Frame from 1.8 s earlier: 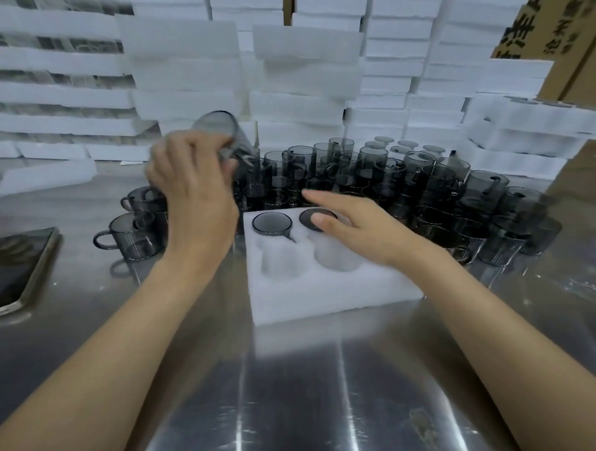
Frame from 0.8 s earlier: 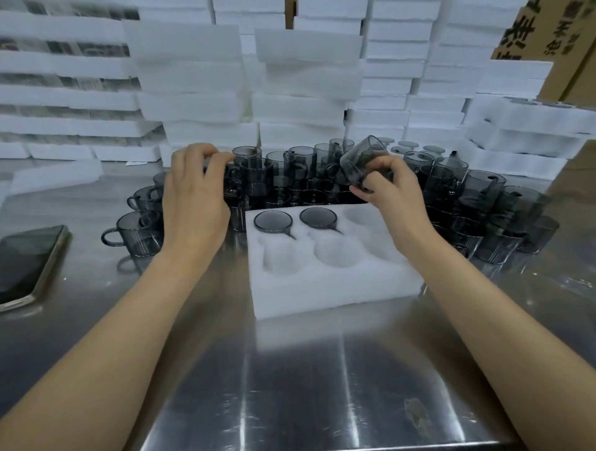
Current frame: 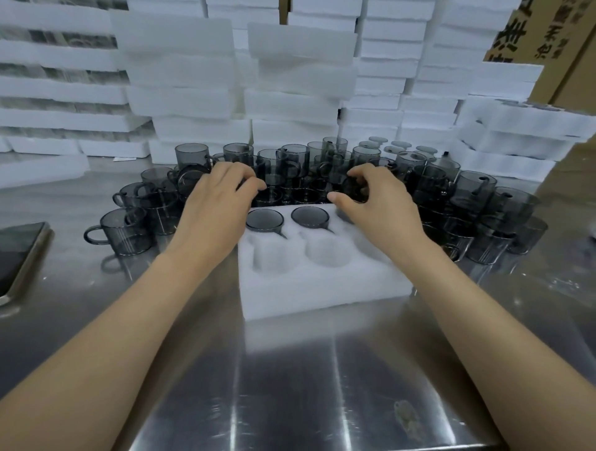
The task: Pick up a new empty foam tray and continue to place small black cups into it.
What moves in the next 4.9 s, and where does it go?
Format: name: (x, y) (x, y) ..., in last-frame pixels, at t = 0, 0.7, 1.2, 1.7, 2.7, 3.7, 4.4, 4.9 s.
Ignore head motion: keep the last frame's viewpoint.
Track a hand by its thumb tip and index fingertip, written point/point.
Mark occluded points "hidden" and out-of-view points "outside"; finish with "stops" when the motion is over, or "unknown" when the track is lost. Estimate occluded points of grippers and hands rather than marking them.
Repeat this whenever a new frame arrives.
small black glass cup: (352, 193) (347, 206) (343, 214) (353, 211) stops
small black glass cup: hidden hidden hidden (223, 171) (305, 187) (281, 207) (269, 235) (268, 247)
left hand: (232, 199)/(251, 182) (214, 193)/(224, 172) (199, 202)/(209, 173) (184, 190)/(209, 130) (259, 231)/(290, 198) (250, 239)/(284, 188) (252, 236)/(279, 193) (221, 205)/(239, 177)
right hand: (330, 189)/(350, 168) (321, 212)/(331, 191) (326, 219)/(322, 196) (344, 188)/(329, 172) (306, 160)/(309, 167) (273, 204)/(284, 186) (244, 255)/(253, 226) (258, 257)/(246, 218)

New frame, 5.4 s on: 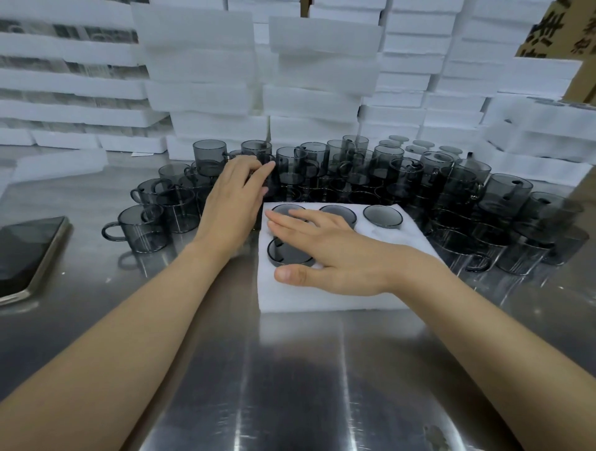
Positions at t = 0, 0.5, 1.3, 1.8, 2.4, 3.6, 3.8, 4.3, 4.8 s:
small black glass cup: hidden (306, 180) (347, 175) (341, 203) (351, 242) (348, 250) stops
small black glass cup: hidden hidden hidden hidden hidden hidden hidden (332, 203) (374, 182)
left hand: (256, 186)/(266, 161) (294, 180)/(301, 166) (272, 177)/(258, 141) (261, 179)/(258, 148) (254, 200)/(243, 191) (253, 196)/(255, 194) (246, 187)/(249, 180) (306, 197)/(307, 200) (289, 185)/(304, 163)
right hand: (279, 270)/(265, 219) (324, 206)/(334, 154) (355, 160)/(343, 168) (343, 172)/(333, 205) (335, 227)/(366, 250) (336, 267)/(309, 237) (336, 267)/(310, 235) (332, 235)/(348, 143) (355, 202)/(380, 137)

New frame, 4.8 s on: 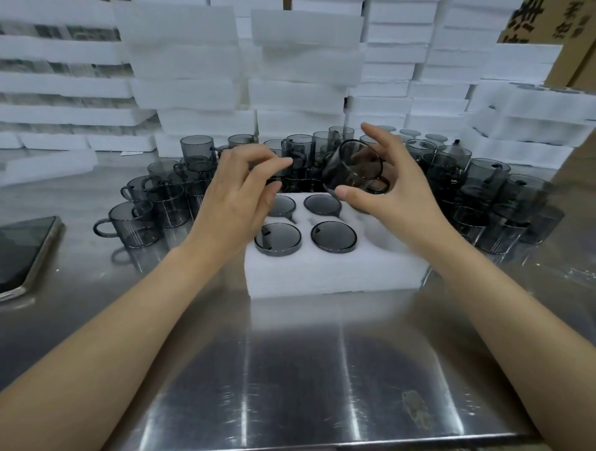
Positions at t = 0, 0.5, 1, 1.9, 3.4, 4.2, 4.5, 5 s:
white foam tray: (334, 245) (334, 245) (334, 245) (334, 245) (334, 245) (333, 232) (322, 195) (307, 204)
small black glass cup: (281, 206) (281, 206) (281, 206) (281, 206) (281, 206) (277, 195) (280, 142) (254, 162)
small black glass cup: (322, 205) (322, 205) (322, 205) (322, 205) (322, 205) (326, 196) (336, 159) (309, 167)
small black glass cup: (365, 202) (365, 202) (365, 202) (365, 202) (365, 202) (372, 195) (388, 171) (368, 171)
small black glass cup: (277, 239) (277, 239) (277, 239) (277, 239) (277, 239) (278, 237) (264, 206) (245, 225)
small black glass cup: (333, 236) (333, 236) (333, 236) (333, 236) (333, 236) (335, 236) (325, 219) (301, 231)
small black glass cup: (354, 169) (378, 161) (388, 184) (383, 230) hidden (390, 235) (383, 231) (360, 236)
left hand: (273, 175)/(285, 154) (267, 176)/(281, 159) (263, 178)/(280, 163) (248, 184)/(276, 165) (246, 180)/(258, 169) (276, 192)/(245, 217) (272, 155)/(238, 144) (241, 175)/(233, 159)
right hand: (337, 189)/(358, 126) (382, 140)/(377, 145) (375, 162)/(379, 152) (366, 233)/(315, 189) (324, 236)/(304, 197) (393, 189)/(376, 183) (379, 170)/(411, 132) (356, 214)/(379, 143)

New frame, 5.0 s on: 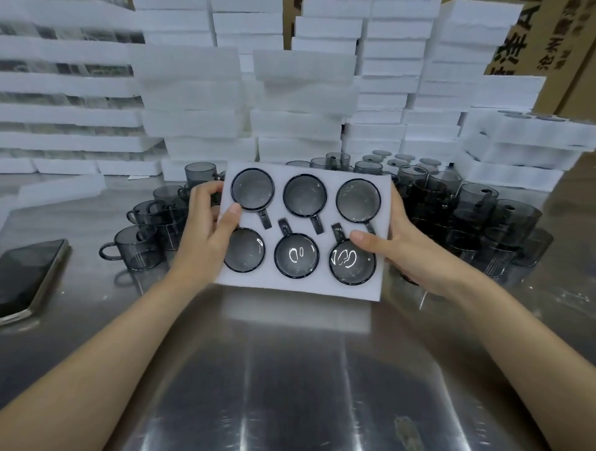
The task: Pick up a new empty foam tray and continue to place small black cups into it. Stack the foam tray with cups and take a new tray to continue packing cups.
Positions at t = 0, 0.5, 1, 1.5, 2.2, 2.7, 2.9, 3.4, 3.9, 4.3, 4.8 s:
white foam tray: (302, 230) (300, 230) (301, 227) (302, 226) (303, 226) (420, 89) (446, 95) (412, 145) (413, 152) stops
white foam tray: (304, 67) (304, 67) (304, 67) (304, 67) (304, 67) (304, 67) (304, 67) (304, 67) (304, 67) (300, 67) (259, 49)
small black glass cup: (252, 190) (251, 191) (252, 191) (254, 190) (255, 190) (385, 22) (427, 56) (391, 129) stops
small black glass cup: (304, 195) (303, 195) (302, 194) (303, 194) (304, 194) (439, 49) (463, 66) (417, 128) (420, 135) stops
small black glass cup: (359, 200) (357, 200) (354, 197) (354, 196) (356, 197) (502, 81) (513, 83) (452, 132) hidden hidden hidden
small black glass cup: (243, 249) (243, 251) (245, 248) (247, 247) (254, 246) (361, 62) (408, 67) (383, 134) stops
small black glass cup: (296, 256) (296, 256) (296, 252) (298, 250) (299, 250) (418, 90) (445, 77) (410, 133) (414, 140) stops
small black glass cup: (352, 261) (351, 261) (350, 256) (350, 254) (350, 254) (477, 119) (489, 92) (441, 131) (444, 145) stops
left hand: (240, 202)/(233, 187) (238, 204)/(234, 188) (240, 200)/(232, 187) (239, 201)/(236, 190) (297, 238)/(232, 161) (273, 221)/(279, 202) (284, 229)/(290, 211) (277, 236)/(294, 216) (274, 241)/(294, 220) (275, 242)/(296, 221) (262, 232)/(283, 223)
right hand: (348, 239)/(370, 172) (328, 264)/(388, 172) (352, 234)/(381, 176) (351, 232)/(379, 182) (337, 245)/(367, 180) (499, 103)/(487, 102) (504, 85)/(504, 99) (451, 128)/(453, 135) (391, 75)/(385, 51) (319, 79)/(307, 43) (289, 68)/(299, 48)

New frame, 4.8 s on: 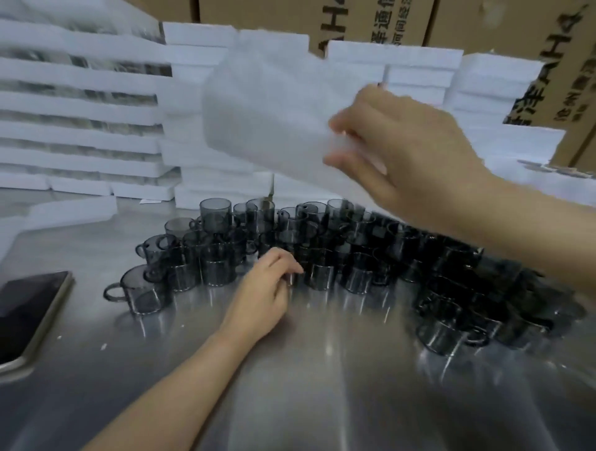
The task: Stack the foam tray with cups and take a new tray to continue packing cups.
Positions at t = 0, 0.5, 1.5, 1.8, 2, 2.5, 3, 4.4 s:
white foam tray: (298, 121) (366, 407) (350, 362) stops
small black glass cup: hidden hidden (336, 220) (326, 241) (334, 247) (347, 239) (321, 252) (292, 294)
left hand: (274, 281)/(298, 273) (236, 258)/(254, 264) (270, 276)/(273, 287) (270, 271)/(277, 282) (271, 272)/(277, 283) (270, 273)/(277, 286) (270, 273)/(277, 285) (263, 262)/(269, 290)
right hand: (327, 140)/(336, 115) (425, 344)/(398, 319) (368, 232)/(347, 221) (356, 257)/(340, 249) (341, 241)/(346, 261) (345, 251)/(345, 246) (333, 262)/(320, 259) (288, 317)/(283, 259)

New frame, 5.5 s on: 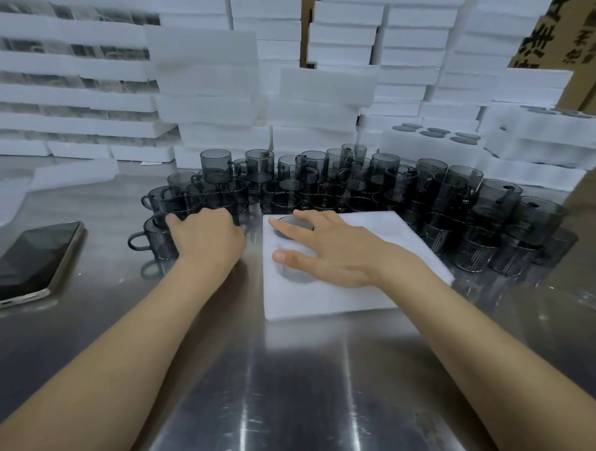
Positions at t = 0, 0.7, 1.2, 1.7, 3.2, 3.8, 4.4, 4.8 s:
small black glass cup: (163, 238) (214, 204) (253, 178) (328, 184) (343, 220) (338, 219) (334, 226) (341, 227)
left hand: (226, 221)/(221, 237) (243, 220)/(212, 208) (265, 198)/(256, 156) (306, 207)/(279, 137) (308, 231)/(292, 201) (307, 231)/(295, 202) stops
right hand: (276, 252)/(270, 216) (270, 263)/(269, 220) (311, 195)/(298, 184) (336, 184)/(330, 174) (352, 202)/(330, 190) (324, 215)/(324, 185) (314, 227)/(320, 202) (436, 196)/(445, 174)

